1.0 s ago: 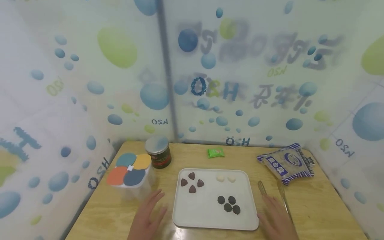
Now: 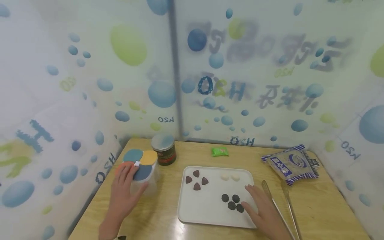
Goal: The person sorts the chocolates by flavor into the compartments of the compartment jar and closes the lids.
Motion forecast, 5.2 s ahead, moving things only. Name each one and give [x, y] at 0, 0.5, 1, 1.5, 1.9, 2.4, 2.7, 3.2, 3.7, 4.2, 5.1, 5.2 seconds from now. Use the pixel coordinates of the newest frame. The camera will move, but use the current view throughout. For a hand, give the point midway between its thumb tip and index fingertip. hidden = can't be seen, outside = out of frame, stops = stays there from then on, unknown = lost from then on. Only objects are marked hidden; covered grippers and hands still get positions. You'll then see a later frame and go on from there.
left hand: [139, 174] [139, 172] [138, 173] [137, 174] [137, 174] [135, 170] [126, 163] [129, 158] stops
right hand: [241, 195] [227, 193] [198, 184] [174, 173] [155, 165] [142, 167] [141, 163] [141, 165] [141, 166] [177, 173] [293, 207] [291, 208]

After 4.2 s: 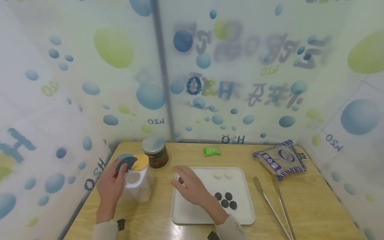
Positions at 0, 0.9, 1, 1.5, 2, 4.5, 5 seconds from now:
clear compartment jar with colored flip lids: [134, 177] [135, 178] [135, 178] [134, 178] [135, 177] [135, 177] [143, 175]
metal tongs: [275, 207] [275, 207] [275, 207] [275, 205] [277, 204] hidden [255, 217]
left hand: [121, 162] [120, 162] [120, 162] [121, 162] [121, 163] [120, 161] [129, 160]
right hand: [168, 175] [283, 201] [282, 202] [276, 216] [278, 217] unknown

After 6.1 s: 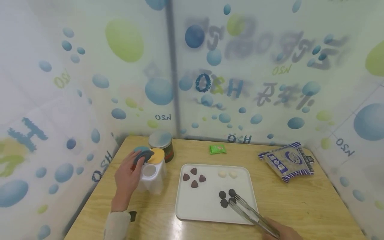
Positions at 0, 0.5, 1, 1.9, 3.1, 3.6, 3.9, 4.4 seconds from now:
metal tongs: [253, 215] [251, 212] [247, 205] [251, 209] [227, 186] [188, 175] [174, 173] [165, 174]
round dark chocolate: [232, 201] [231, 199] [231, 196] [233, 197] [210, 174] [170, 167] [156, 165] [148, 167]
right hand: [258, 228] [255, 223] [252, 216] [255, 222] [229, 198] [193, 185] [182, 184] [175, 185]

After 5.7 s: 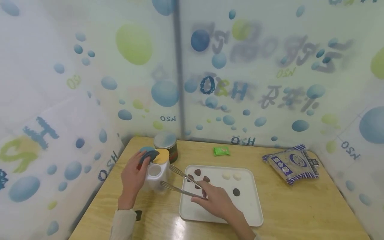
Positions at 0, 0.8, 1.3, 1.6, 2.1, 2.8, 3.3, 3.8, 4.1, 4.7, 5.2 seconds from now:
metal tongs: [185, 184] [227, 203] [245, 211] [245, 212] [245, 212] [240, 206] [222, 192] [196, 181] [182, 173] [184, 176] [189, 186]
round dark chocolate: [227, 204] [227, 204] [227, 204] [227, 204] [229, 201] [224, 192] [203, 181] [178, 173] [163, 164] [173, 187] [173, 187]
right hand: [191, 194] [230, 215] [248, 224] [249, 224] [249, 223] [243, 214] [223, 200] [200, 187] [186, 184] [188, 183] [192, 191]

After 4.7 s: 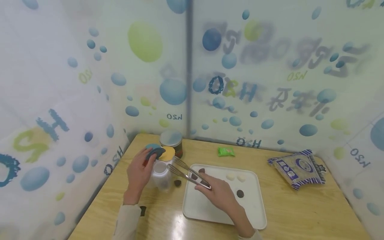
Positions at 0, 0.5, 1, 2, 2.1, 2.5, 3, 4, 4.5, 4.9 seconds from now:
metal tongs: [189, 175] [193, 185] [193, 189] [183, 173] [181, 173] [180, 173] [196, 183] [246, 193] [255, 199] [256, 201]
round dark chocolate: [178, 183] [178, 183] [179, 184] [167, 163] [165, 163] [161, 168] hidden hidden hidden hidden
right hand: [192, 182] [197, 190] [196, 195] [187, 181] [186, 181] [185, 181] [198, 191] [250, 204] [258, 210] [261, 216]

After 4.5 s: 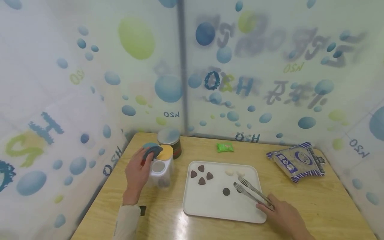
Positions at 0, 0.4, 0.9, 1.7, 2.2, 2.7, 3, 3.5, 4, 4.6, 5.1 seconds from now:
metal tongs: [254, 194] [255, 196] [254, 196] [252, 197] [251, 193] [234, 185] [219, 174] [192, 166] [173, 168] [173, 169] [181, 172]
round dark chocolate: [240, 189] [241, 187] [240, 186] [239, 187] [236, 183] [220, 175] [204, 165] [177, 158] [157, 160] hidden hidden
right hand: [258, 206] [260, 211] [258, 209] [256, 209] [256, 207] [240, 198] [225, 188] [198, 181] [182, 181] [181, 182] [187, 185]

